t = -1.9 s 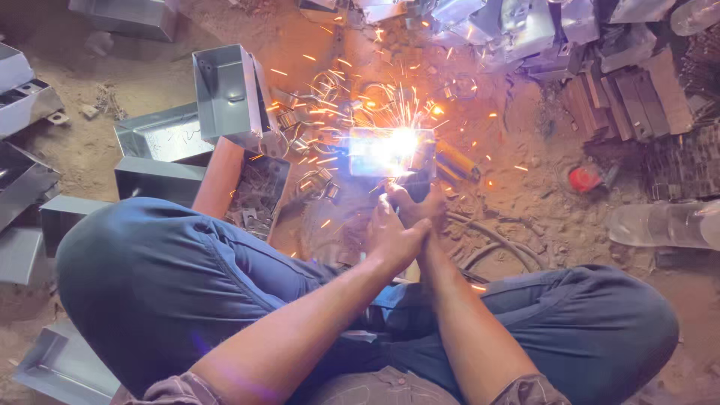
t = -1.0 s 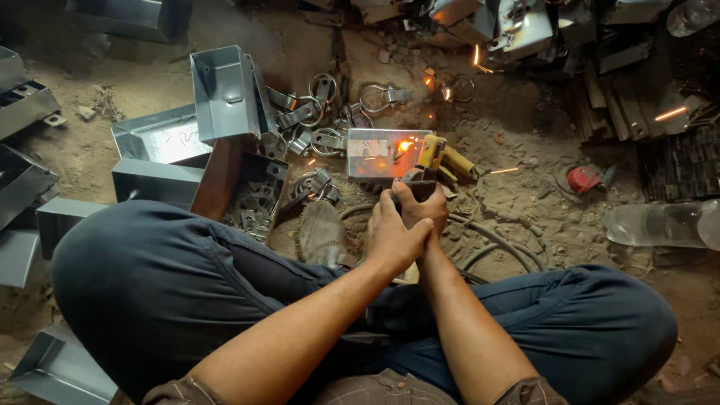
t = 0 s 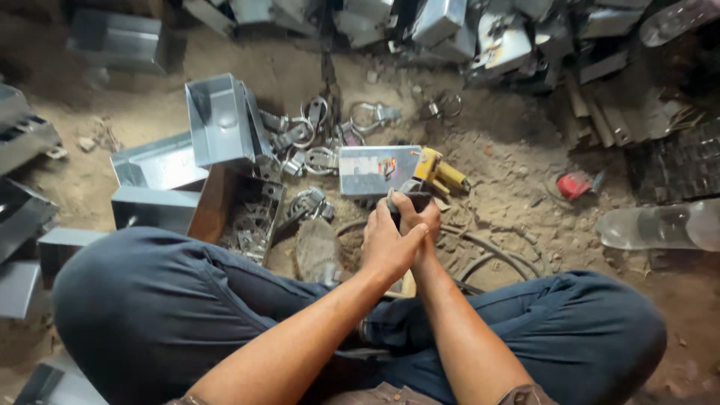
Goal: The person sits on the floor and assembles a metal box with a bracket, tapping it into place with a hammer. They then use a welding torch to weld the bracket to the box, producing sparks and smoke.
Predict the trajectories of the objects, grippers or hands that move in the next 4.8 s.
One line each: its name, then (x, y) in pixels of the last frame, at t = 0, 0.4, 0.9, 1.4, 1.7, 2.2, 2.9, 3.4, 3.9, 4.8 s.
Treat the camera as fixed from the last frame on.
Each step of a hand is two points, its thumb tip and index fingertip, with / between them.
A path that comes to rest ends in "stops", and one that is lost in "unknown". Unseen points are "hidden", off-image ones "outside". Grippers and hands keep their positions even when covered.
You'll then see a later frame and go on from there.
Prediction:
yellow welding electrode holder with cloth-wrapped grip: (417, 186) (441, 180) (434, 177) (521, 213) (505, 219) (507, 226) (506, 224) (507, 225) (508, 198) (456, 205)
left hand: (426, 229)/(385, 198) (424, 220)/(418, 197) (424, 214)/(417, 186) (447, 188)/(437, 163) (463, 198)/(462, 186) (492, 217)/(489, 200) (494, 219)/(496, 209) (497, 220)/(498, 213) (477, 188)/(475, 175) (343, 162)/(339, 155)
right hand: (398, 195)/(404, 199) (434, 191)/(424, 193) (416, 187)/(414, 182) (510, 222)/(518, 222) (493, 222)/(509, 231) (494, 229)/(515, 234) (496, 230)/(513, 231) (495, 230)/(513, 235) (494, 204)/(501, 207) (463, 207)/(438, 217)

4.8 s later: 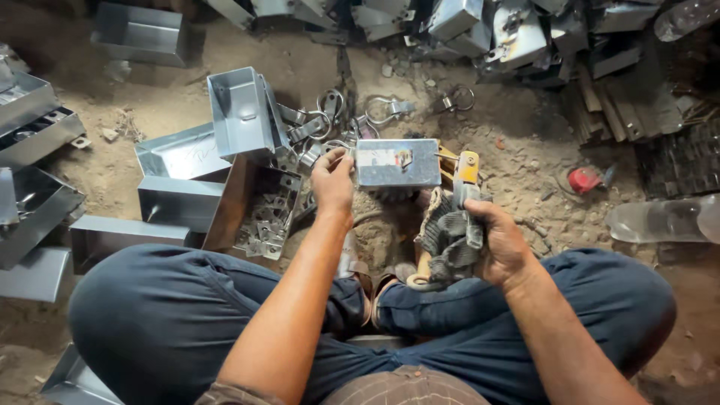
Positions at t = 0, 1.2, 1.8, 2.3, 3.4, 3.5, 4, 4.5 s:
yellow welding electrode holder with cloth-wrapped grip: (465, 200) (448, 201) (474, 193) (491, 190) (486, 195) (484, 196) (468, 199) (457, 198)
small metal bracket with hole: hidden hidden hidden hidden (358, 180) (358, 181) (364, 199) (371, 200)
left hand: (349, 159)/(345, 152) (267, 228)/(269, 225) (260, 226)/(261, 229) (261, 223)/(262, 227) (347, 172)/(348, 178) (348, 173)/(349, 178) (362, 196)/(353, 184) (371, 206)/(364, 197)
right hand: (472, 202)/(447, 213) (435, 213)/(438, 204) (462, 202)/(457, 196) (481, 196)/(475, 193) (475, 201)/(473, 197) (473, 201)/(471, 198) (456, 205)/(456, 202) (446, 206)/(446, 202)

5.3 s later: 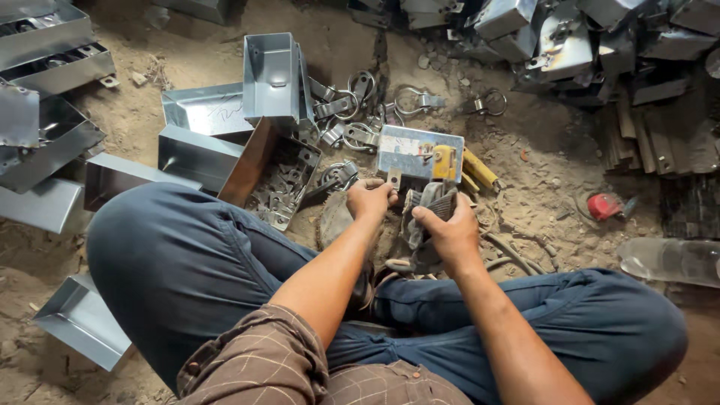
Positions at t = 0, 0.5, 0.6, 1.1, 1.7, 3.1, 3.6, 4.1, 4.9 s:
yellow welding electrode holder with cloth-wrapped grip: (440, 189) (430, 192) (429, 192) (434, 192) (426, 192) stops
right hand: (416, 211)/(434, 198) (407, 217)/(429, 201) (408, 218)/(430, 202) (411, 216)/(434, 200) (403, 214)/(429, 198) (397, 212)/(427, 192) (399, 209)/(431, 188) (398, 212)/(426, 193) (401, 215)/(429, 195)

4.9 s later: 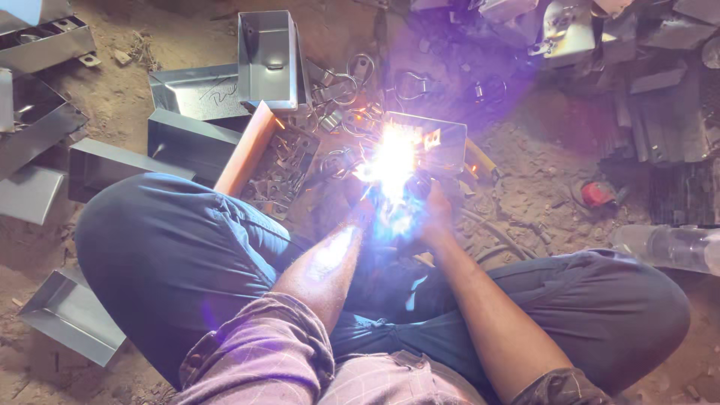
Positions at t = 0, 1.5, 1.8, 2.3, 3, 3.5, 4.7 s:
yellow welding electrode holder with cloth-wrapped grip: (419, 183) (424, 185) (422, 188) (426, 189) (431, 179) (423, 186) (435, 180)
left hand: (385, 175)/(375, 178) (379, 151)/(382, 147) (374, 143)/(379, 134) (380, 133)/(383, 128) (376, 129)/(381, 125) (378, 102)/(389, 102) (368, 107)/(382, 109)
right hand: (398, 205)/(426, 184) (401, 205)/(432, 188) (399, 210)/(440, 187) (400, 208)/(428, 190) (406, 197)/(434, 183) (401, 205)/(425, 187) (408, 199)/(438, 182)

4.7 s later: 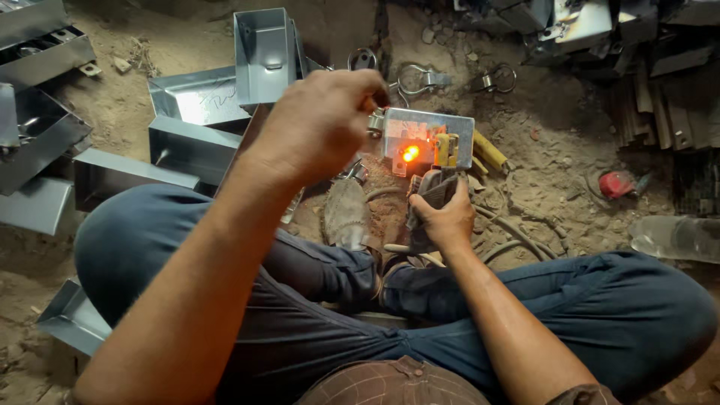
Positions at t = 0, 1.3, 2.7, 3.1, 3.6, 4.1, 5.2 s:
yellow welding electrode holder with cloth-wrapped grip: (440, 175) (415, 180) (433, 164) (437, 162) (438, 159) (461, 146) (485, 155)
left hand: (362, 106)/(378, 107) (338, 96)/(351, 91) (328, 95)/(342, 94) (327, 108)/(340, 106) (299, 168)/(299, 156) (304, 163)/(296, 155) (297, 143)/(288, 139)
right hand: (412, 197)/(444, 177) (396, 206)/(423, 181) (406, 189)/(438, 166) (406, 186)/(431, 170) (408, 184)/(433, 169) (434, 169)/(448, 156) (467, 164)/(474, 159)

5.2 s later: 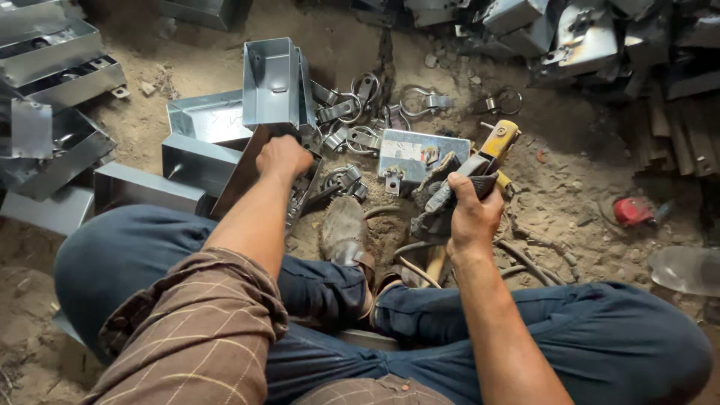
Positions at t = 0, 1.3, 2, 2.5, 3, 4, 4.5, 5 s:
yellow welding electrode holder with cloth-wrapped grip: (477, 166) (483, 194) (481, 192) (483, 186) (477, 167) (469, 172) stops
small metal bracket with hole: hidden (437, 129) (436, 126) (446, 134) (448, 138) (451, 143) stops
left hand: (300, 153)/(292, 150) (439, 120)/(441, 112) (437, 120)/(447, 117) (449, 126)/(454, 122) (446, 126)/(451, 123) (446, 132)/(451, 120) stops
right hand: (458, 175)/(466, 171) (470, 199)/(471, 199) (467, 198)/(468, 198) (467, 196)/(471, 194) (454, 179)/(472, 176) (444, 185)/(470, 178) stops

